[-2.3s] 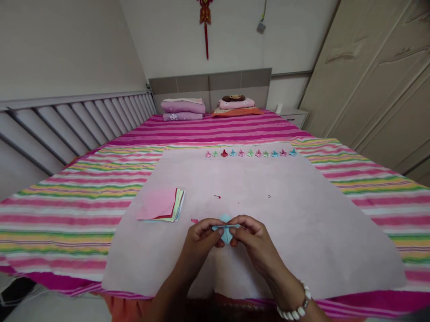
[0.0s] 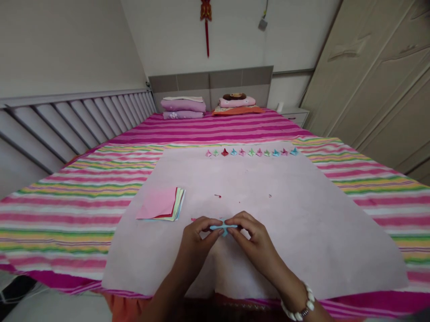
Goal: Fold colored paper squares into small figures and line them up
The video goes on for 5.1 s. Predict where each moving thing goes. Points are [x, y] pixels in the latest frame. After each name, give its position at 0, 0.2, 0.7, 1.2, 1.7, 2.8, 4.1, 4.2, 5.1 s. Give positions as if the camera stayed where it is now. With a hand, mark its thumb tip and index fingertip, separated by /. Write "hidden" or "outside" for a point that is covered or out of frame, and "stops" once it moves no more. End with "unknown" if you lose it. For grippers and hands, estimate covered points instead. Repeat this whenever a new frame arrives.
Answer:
left hand: [222, 229]/[224, 225] [222, 229]/[225, 227] [219, 225]/[220, 227] [229, 230]/[230, 237] [223, 226]/[227, 235] [226, 226]/[222, 218] [224, 226]/[219, 224] [225, 226]/[219, 219] [221, 219]/[220, 230]
right hand: [230, 227]/[222, 223] [230, 226]/[224, 226] [231, 225]/[233, 228] [230, 225]/[230, 224] [233, 218]/[230, 229] [229, 225]/[228, 226] [224, 235]/[221, 228] [223, 234]/[223, 232] [219, 233]/[223, 247]

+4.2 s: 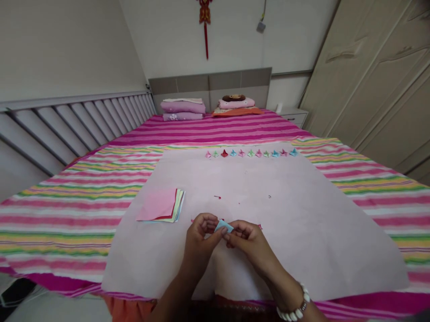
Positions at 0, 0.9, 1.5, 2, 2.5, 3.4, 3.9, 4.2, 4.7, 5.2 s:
left hand: [225, 227]/[218, 220] [221, 220]/[220, 231] [222, 229]/[217, 224] [225, 236]/[221, 228] [225, 234]/[222, 231] [225, 234]/[220, 232] [225, 234]/[220, 233] [226, 235]/[221, 234] [225, 232]/[214, 225] [223, 229]/[212, 222]
right hand: [223, 235]/[223, 233] [219, 234]/[223, 248] [222, 233]/[224, 236] [225, 234]/[226, 225] [225, 234]/[226, 231] [228, 234]/[227, 236] [224, 234]/[224, 226] [224, 230]/[225, 229] stops

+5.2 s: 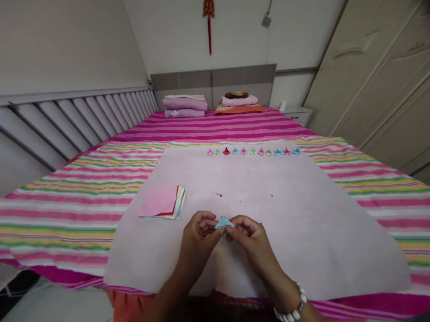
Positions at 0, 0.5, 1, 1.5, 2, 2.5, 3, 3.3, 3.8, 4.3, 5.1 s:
light blue origami figure: [224, 224] [224, 223] [226, 222] [230, 239] [223, 229] [226, 231] [225, 234] [226, 234] [225, 230] [226, 230] [226, 226]
left hand: [225, 227]/[214, 219] [222, 226]/[216, 218] [223, 226]/[214, 222] [228, 246]/[231, 226] [225, 227]/[224, 230] [226, 231]/[224, 227] [223, 232]/[223, 231] [225, 233]/[223, 235] [226, 233]/[219, 229] [225, 234]/[223, 228] [223, 228]/[226, 227]

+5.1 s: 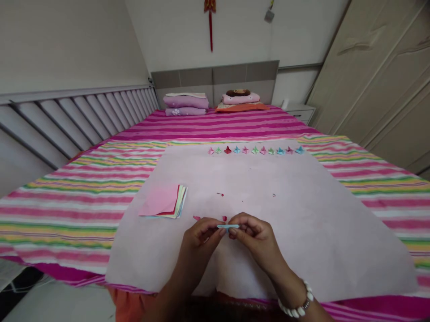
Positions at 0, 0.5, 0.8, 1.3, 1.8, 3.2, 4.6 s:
light blue origami figure: [228, 226] [227, 226] [227, 226] [225, 227] [226, 228] [229, 207] [227, 210]
left hand: [225, 228]/[228, 227] [224, 228]/[226, 230] [226, 229]/[228, 228] [223, 228]/[224, 231] [224, 224]/[227, 229] [224, 207]/[227, 207] [222, 213]/[224, 210]
right hand: [230, 230]/[230, 227] [228, 231]/[229, 224] [229, 229]/[230, 226] [227, 232]/[227, 226] [230, 221]/[229, 225] [229, 206]/[228, 205] [234, 207]/[231, 208]

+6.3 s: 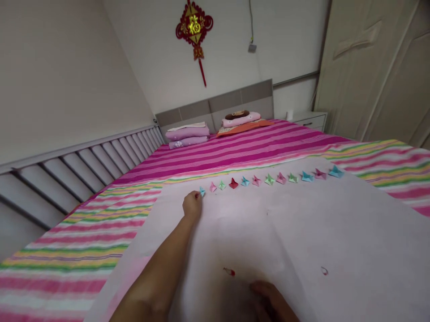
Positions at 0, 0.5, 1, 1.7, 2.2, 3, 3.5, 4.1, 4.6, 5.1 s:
pink paper square: [132, 282] [132, 282] [138, 281] [146, 280] [140, 284] outside outside outside outside outside
left hand: [201, 195]/[200, 194] [205, 191]/[202, 189] [197, 192]/[195, 190] [156, 318]/[154, 287] [135, 302]/[142, 298] outside outside outside outside outside

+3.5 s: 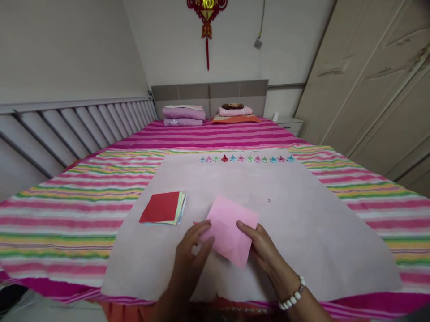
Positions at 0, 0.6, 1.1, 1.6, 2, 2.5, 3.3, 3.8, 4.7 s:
pink paper square: [229, 230] [222, 232] [221, 230] [220, 225] [228, 242] [227, 250] [230, 260] [230, 256] [224, 235]
left hand: [213, 239]/[210, 224] [206, 224]/[209, 223] [208, 230]/[200, 211] [210, 235]/[211, 224] [219, 240]/[221, 241] [224, 235]/[229, 237] [223, 245]/[227, 238] [227, 240]/[227, 239] [214, 226]/[213, 235]
right hand: [237, 221]/[232, 219] [237, 227]/[231, 219] [240, 224]/[239, 213] [237, 229]/[235, 222] [233, 226]/[235, 230] [236, 225]/[236, 229] [243, 227]/[238, 223] [231, 227]/[233, 230] [240, 241]/[232, 233]

